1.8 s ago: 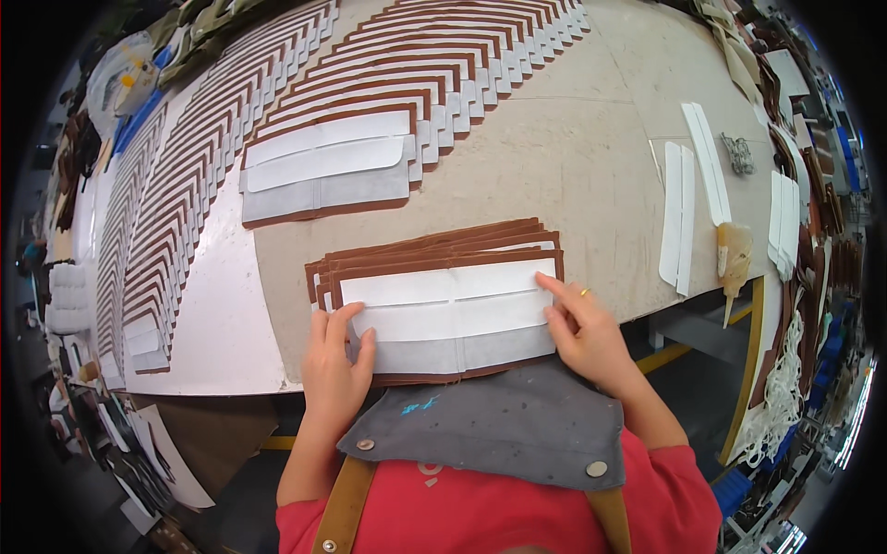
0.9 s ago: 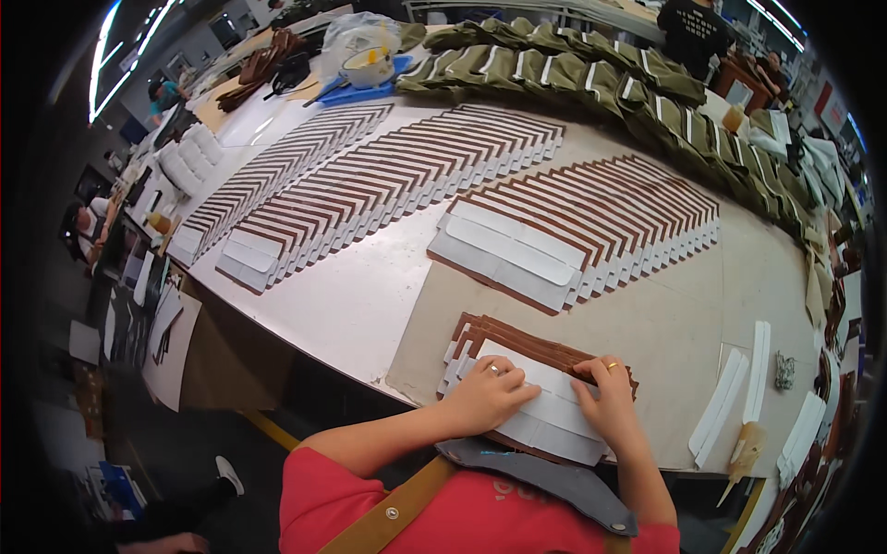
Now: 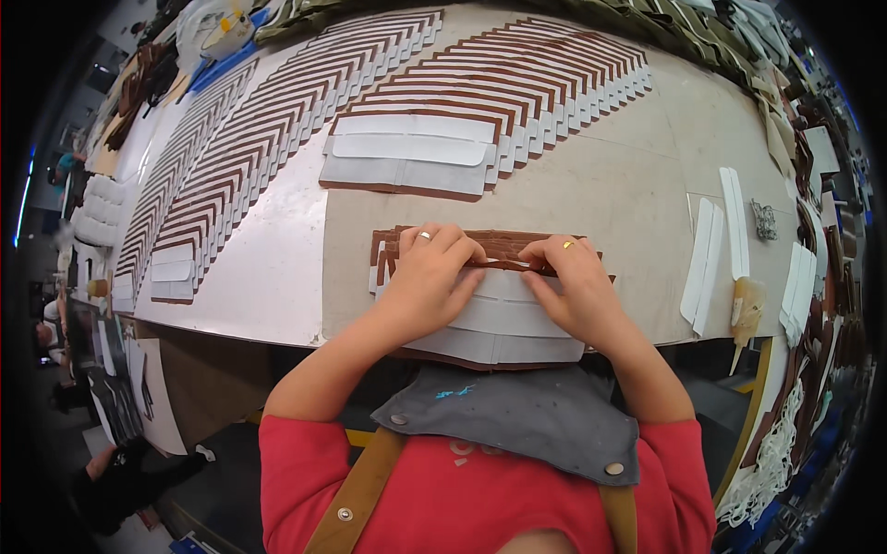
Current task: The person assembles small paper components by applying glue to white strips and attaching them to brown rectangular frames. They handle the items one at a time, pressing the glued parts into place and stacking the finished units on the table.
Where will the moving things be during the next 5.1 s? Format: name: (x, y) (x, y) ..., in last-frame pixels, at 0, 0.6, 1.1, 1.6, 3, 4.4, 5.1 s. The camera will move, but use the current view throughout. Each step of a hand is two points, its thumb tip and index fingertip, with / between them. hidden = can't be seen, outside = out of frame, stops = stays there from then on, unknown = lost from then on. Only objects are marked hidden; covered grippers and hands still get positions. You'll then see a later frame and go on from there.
brown-edged panel with grey lining: (496, 313) (489, 307) (481, 305) (482, 306) (492, 307) (487, 294) (479, 290)
white slit paper strip: (496, 298) (490, 292) (481, 292) (484, 293) (494, 297) (488, 284) (479, 279)
left hand: (476, 274)/(477, 261) (420, 262)/(420, 240) (560, 345)/(569, 292) (494, 344)/(475, 284) (392, 284)/(376, 243) (385, 273)/(370, 236) (378, 265)/(368, 235)
right hand: (530, 276)/(530, 262) (560, 267)/(561, 258) (590, 274)/(591, 256) (589, 280)/(592, 265) (586, 295)/(584, 281) (602, 279)/(610, 277) (596, 268)/(599, 274)

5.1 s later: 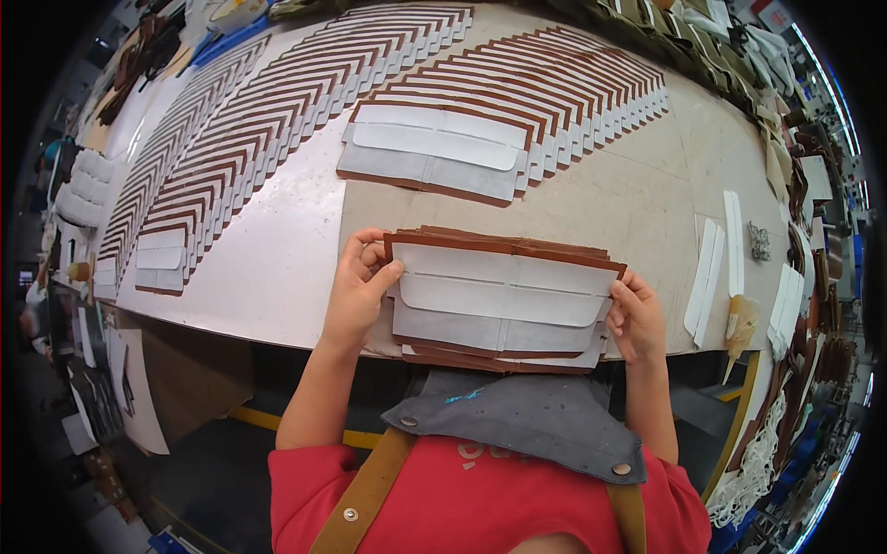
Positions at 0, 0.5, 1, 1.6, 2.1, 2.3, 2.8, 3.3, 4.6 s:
brown-edged panel with grey lining: (502, 296) (386, 286) (319, 275) (310, 274) (312, 281) (322, 279) (314, 268) (399, 170) (420, 159)
white slit paper strip: (504, 285) (387, 271) (312, 259) (302, 260) (304, 264) (314, 263) (308, 254) (400, 154) (425, 141)
left hand: (399, 265)/(389, 232) (286, 258)/(271, 230) (410, 269)/(403, 226) (355, 278)/(324, 242) (271, 272)/(261, 250) (272, 274)/(245, 244) (251, 262)/(233, 237) (308, 151)/(299, 125) (437, 157)/(438, 128)
right hand: (615, 281)/(617, 287) (499, 259)/(502, 271) (437, 223)/(437, 210) (452, 236)/(429, 226) (421, 223)/(417, 203) (415, 222)/(411, 206) (419, 223)/(424, 209) (505, 154)/(508, 158) (510, 146)/(518, 149)

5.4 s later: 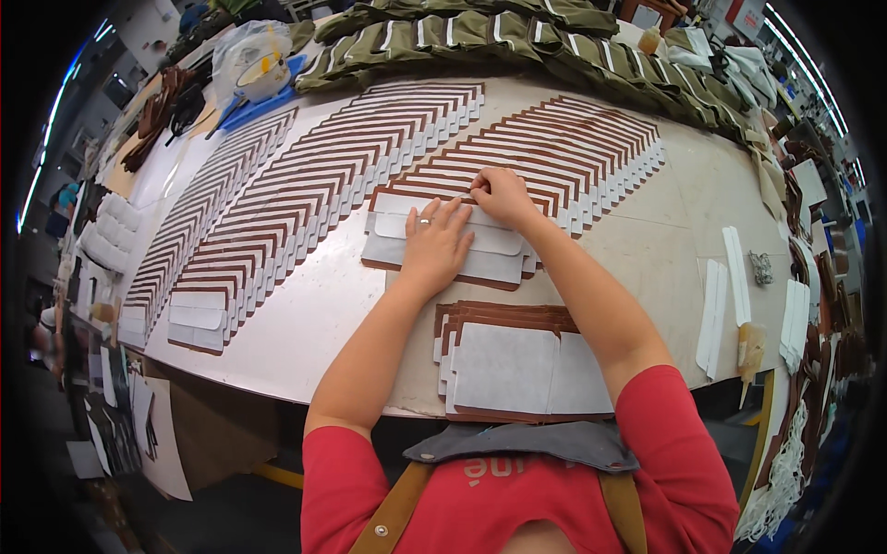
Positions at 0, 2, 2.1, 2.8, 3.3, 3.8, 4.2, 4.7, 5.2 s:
white slit paper strip: (711, 319) (588, 331) (587, 333) (539, 366) (541, 370) (538, 370) stops
left hand: (469, 236)/(466, 209) (520, 338)/(516, 329) (518, 338)/(513, 333) (466, 376)/(458, 344) (472, 376)/(474, 351) (468, 375)/(471, 348) (459, 373)/(464, 347) (518, 377)/(525, 357) (528, 394)/(549, 381)
right hand: (474, 193)/(475, 192) (641, 311)/(637, 300) (642, 313)/(638, 300) (606, 390)/(613, 361) (608, 389)/(608, 369) (607, 389)/(606, 365) (604, 387)/(605, 357) (586, 365)/(588, 353) (577, 379)/(583, 371)

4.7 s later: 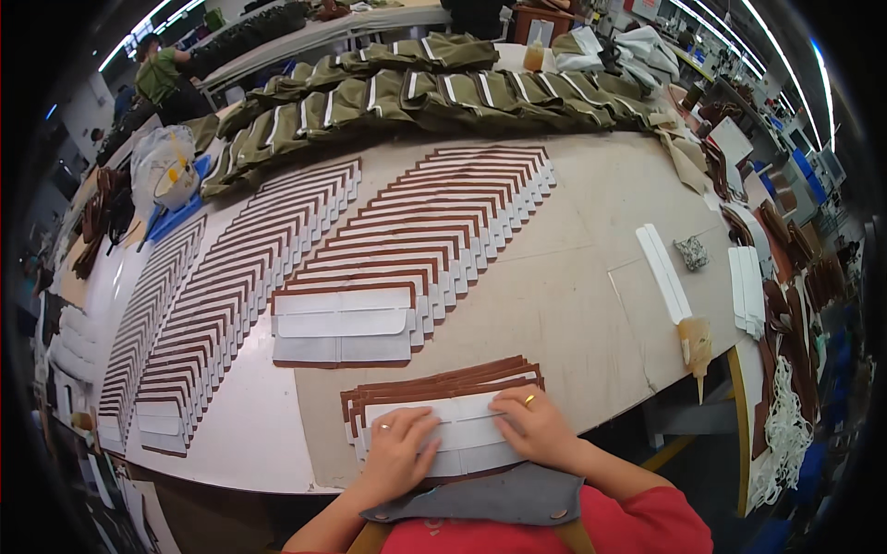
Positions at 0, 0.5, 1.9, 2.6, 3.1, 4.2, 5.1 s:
left hand: (435, 443)/(434, 424) (451, 455)/(466, 441) (421, 412)/(427, 405) (418, 416)/(427, 409) (470, 428)/(486, 405) (375, 431)/(348, 398) (367, 423)/(347, 390)
right hand: (499, 419)/(498, 408) (498, 432)/(501, 424) (478, 405)/(480, 403) (479, 412)/(483, 403) (541, 381)/(535, 368) (534, 395)/(534, 385) (556, 392)/(561, 385)

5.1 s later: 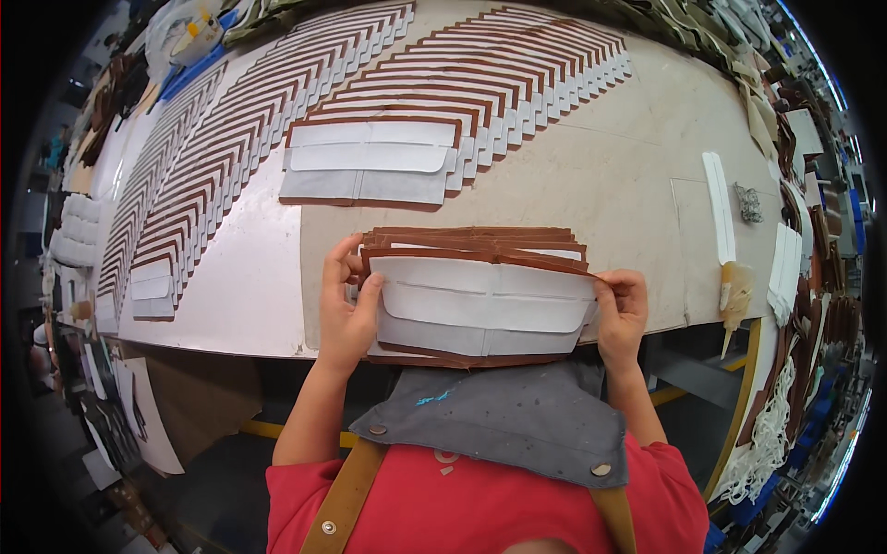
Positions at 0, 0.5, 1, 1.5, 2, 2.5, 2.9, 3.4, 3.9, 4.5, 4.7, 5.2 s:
brown-edged panel with grey lining: (485, 305) (475, 285) (338, 254) (350, 179) (352, 177) (351, 181) (354, 179) stops
white slit paper strip: (486, 294) (477, 268) (337, 237) (350, 163) stops
stack of brown-edged panels: (477, 283) (477, 283) (477, 283) (477, 283) (477, 283) (477, 283) (477, 283) (468, 298) (475, 301) (515, 291) stops
bunch of white paper strips: (721, 206) (721, 206) (721, 206) (721, 206) (721, 206) (721, 206) (721, 206) (721, 206) (721, 206) (719, 199) (713, 203) (681, 197)
left hand: (376, 277)/(359, 235) (368, 257)/(351, 213) (252, 245)/(229, 217) (276, 168)/(261, 144) (279, 167)/(264, 143) (376, 180)/(372, 164) (374, 180)/(371, 164) (376, 284)/(358, 241) (387, 299)/(360, 256) (376, 270)/(357, 228) (460, 242)/(458, 206) (678, 209)/(663, 185)
right hand: (596, 285)/(604, 279) (575, 267)/(574, 255) (445, 222)/(452, 231) (439, 149)/(451, 154) (440, 151)/(454, 156) (476, 140)/(494, 146) (493, 154)/(474, 141) (540, 277)/(539, 232) (543, 279)/(542, 246) (699, 195)/(700, 192) (705, 213)/(707, 209) (683, 199)/(678, 200)

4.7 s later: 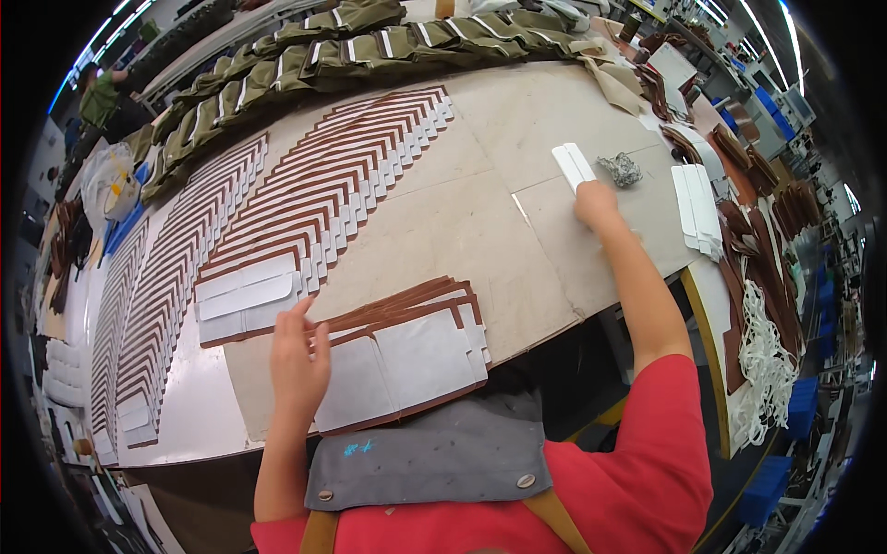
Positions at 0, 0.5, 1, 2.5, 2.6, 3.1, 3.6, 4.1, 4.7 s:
bunch of white paper strips: (585, 187) (520, 204) (542, 214) (565, 221) (563, 224) (562, 222) (561, 222) (550, 214) (675, 191)
left hand: (324, 329)/(312, 302) (520, 217)/(507, 201) (534, 217)/(524, 208) (575, 272)/(541, 250) (575, 273)/(542, 251) (571, 263)/(543, 251) (574, 267)/(544, 253) (561, 263)/(537, 249) (457, 197)/(462, 196)
right hand: (582, 200)/(584, 196) (527, 204)/(527, 207) (547, 214)/(542, 215) (570, 239)/(562, 233) (571, 240)/(562, 236) (568, 239)/(560, 235) (568, 240)/(560, 238) (562, 240)/(554, 238) (686, 199)/(685, 205)

